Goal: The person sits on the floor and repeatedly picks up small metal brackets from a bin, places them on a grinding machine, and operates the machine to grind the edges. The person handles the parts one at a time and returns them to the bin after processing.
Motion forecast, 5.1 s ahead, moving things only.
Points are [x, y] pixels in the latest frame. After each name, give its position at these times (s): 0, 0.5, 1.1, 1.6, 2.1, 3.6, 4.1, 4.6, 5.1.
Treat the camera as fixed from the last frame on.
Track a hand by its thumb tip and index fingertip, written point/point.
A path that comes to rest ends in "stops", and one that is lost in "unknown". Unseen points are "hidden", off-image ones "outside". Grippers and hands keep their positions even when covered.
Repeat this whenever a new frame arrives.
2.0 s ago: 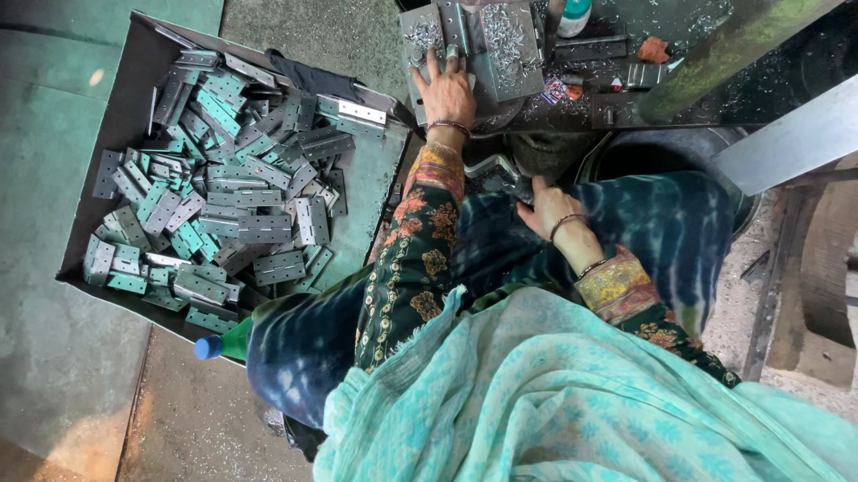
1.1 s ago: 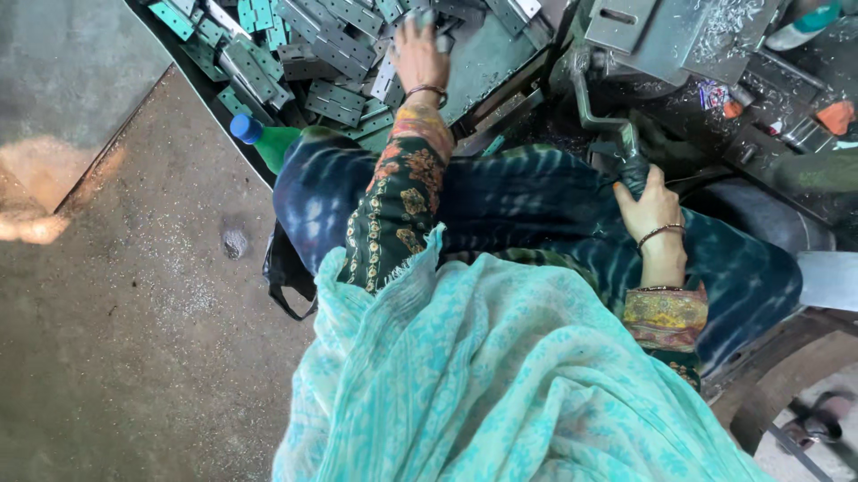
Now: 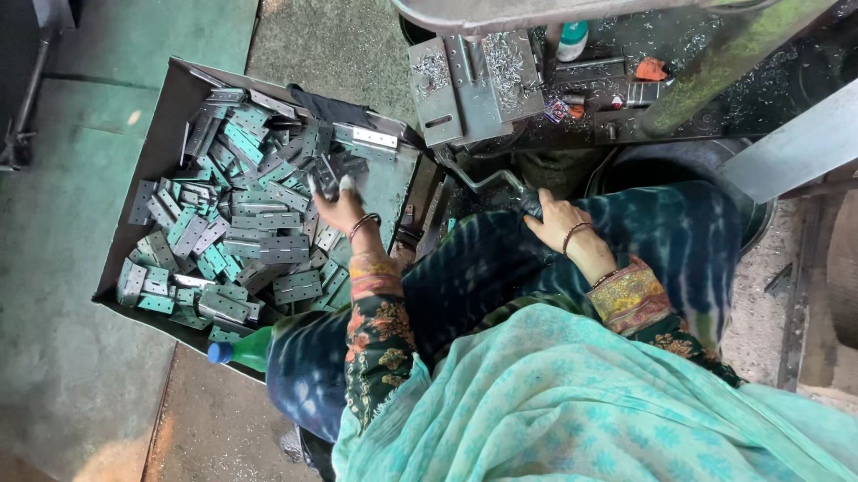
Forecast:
steel hinge bracket: [328, 174] [475, 104] [473, 86] [473, 90] [475, 83] [472, 68] [473, 66] hidden hidden
left hand: [348, 181]/[311, 177] [499, 153]/[492, 127] [487, 128]/[490, 112] [488, 135]/[490, 113] [479, 129]/[475, 111] [476, 104]/[470, 88] [476, 100]/[469, 84] [475, 170]/[475, 147] [478, 150]/[480, 134]
right hand: [528, 220]/[546, 189] [527, 224]/[546, 195] [530, 231]/[552, 200] [527, 228]/[546, 208] [530, 231]/[552, 202] [531, 227]/[548, 208] [530, 232]/[548, 209] [525, 223]/[545, 203] [524, 219]/[546, 192]

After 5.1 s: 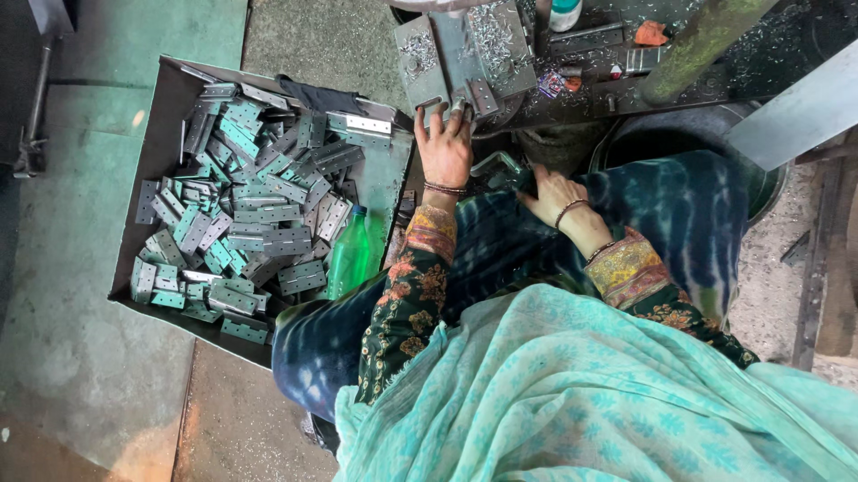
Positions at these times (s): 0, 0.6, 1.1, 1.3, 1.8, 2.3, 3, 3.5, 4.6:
bent metal lever with wrapped grip: [521, 175] [513, 172] [518, 173] [520, 173] [528, 184] [525, 176] [525, 178] [529, 187] [532, 194]
steel hinge bracket: [477, 98] [484, 89] [474, 88] [470, 81] [469, 76] [468, 75] [466, 67] [465, 62] [461, 56]
left hand: [464, 130]/[466, 112] [445, 105]/[427, 77] [476, 124]/[466, 117] [476, 112]/[469, 108] [480, 106]/[466, 103] [471, 111]/[464, 99] [467, 106]/[463, 95] [463, 98]/[459, 77] [465, 83]/[457, 72]
right hand: [519, 196]/[540, 167] [504, 103]/[506, 89] [501, 164]/[495, 130] [530, 210]/[535, 168] [529, 210]/[549, 184] [529, 202]/[548, 177] [528, 205]/[549, 181] [529, 208]/[547, 178] [531, 214]/[549, 187]

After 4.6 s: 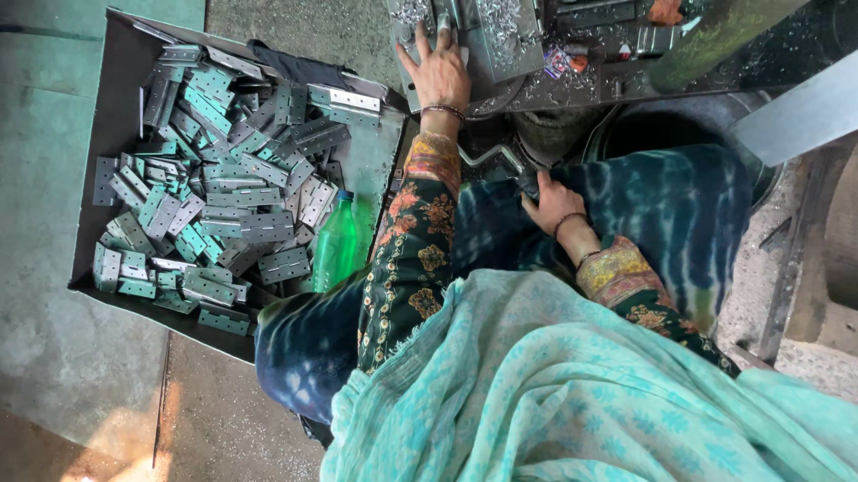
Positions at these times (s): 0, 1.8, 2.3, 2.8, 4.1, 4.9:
green plastic bottle with blue cap: [335, 244] [268, 318] [290, 397] hidden [265, 358] [291, 345]
bent metal lever with wrapped grip: [524, 174] [526, 165] [532, 171] [530, 177] [526, 156] [521, 154]
steel hinge bracket: [457, 13] hidden hidden hidden outside outside
left hand: [460, 46]/[452, 32] [283, 272]/[276, 268] [293, 331]/[259, 330] unknown
right hand: [522, 196]/[542, 168] [532, 189]/[557, 168] [547, 193]/[567, 177] [544, 199]/[563, 182] [531, 183]/[554, 154] [528, 181]/[546, 147]

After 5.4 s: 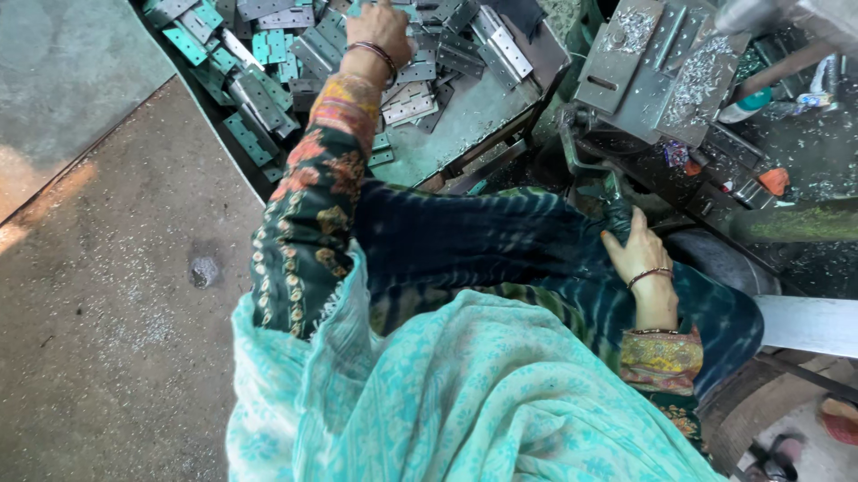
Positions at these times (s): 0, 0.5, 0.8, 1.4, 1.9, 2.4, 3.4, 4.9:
bent metal lever with wrapped grip: [617, 208] [611, 212] [614, 211] [613, 211] [616, 212] [618, 222] hidden [620, 191]
steel hinge bracket: hidden [449, 9] [452, 15] [462, 82] [448, 92] [457, 93] [633, 216] [633, 254]
left hand: [406, 43]/[400, 28] [449, 72]/[457, 36] [453, 56]/[461, 33] [463, 133]/[467, 111] [448, 124]/[458, 103] [445, 109]/[442, 84] [607, 226]/[613, 201] [588, 234]/[592, 200]
right hand: [604, 235]/[639, 206] [602, 235]/[633, 207] [606, 238]/[637, 208] [601, 242]/[635, 213] [604, 244]/[640, 215] [605, 248]/[640, 221] [626, 246]/[647, 226] [643, 267]/[637, 250]

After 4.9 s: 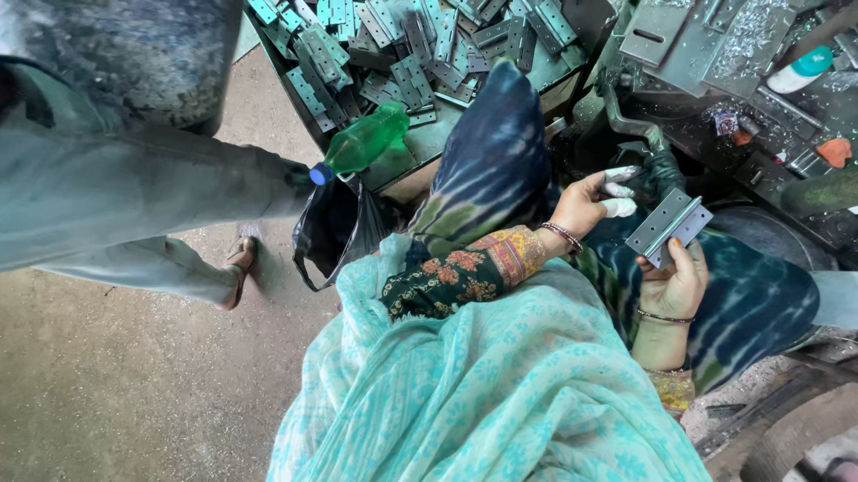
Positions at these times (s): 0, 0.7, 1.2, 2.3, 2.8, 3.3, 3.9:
steel hinge bracket: [669, 228] [667, 237] [664, 242] [793, 329] [793, 325] [795, 328] [712, 265]
left hand: [624, 207]/[632, 172] [625, 218]/[631, 191] [621, 221]/[624, 198] [616, 245]/[619, 228] [616, 246]/[613, 229] [618, 244]/[618, 227] [629, 235]/[637, 202]
right hand: [678, 241]/[674, 224] [678, 249]/[673, 230] [679, 254]/[666, 238] [811, 340]/[793, 330] [811, 337]/[794, 323] [811, 340]/[797, 325] [741, 265]/[721, 259]

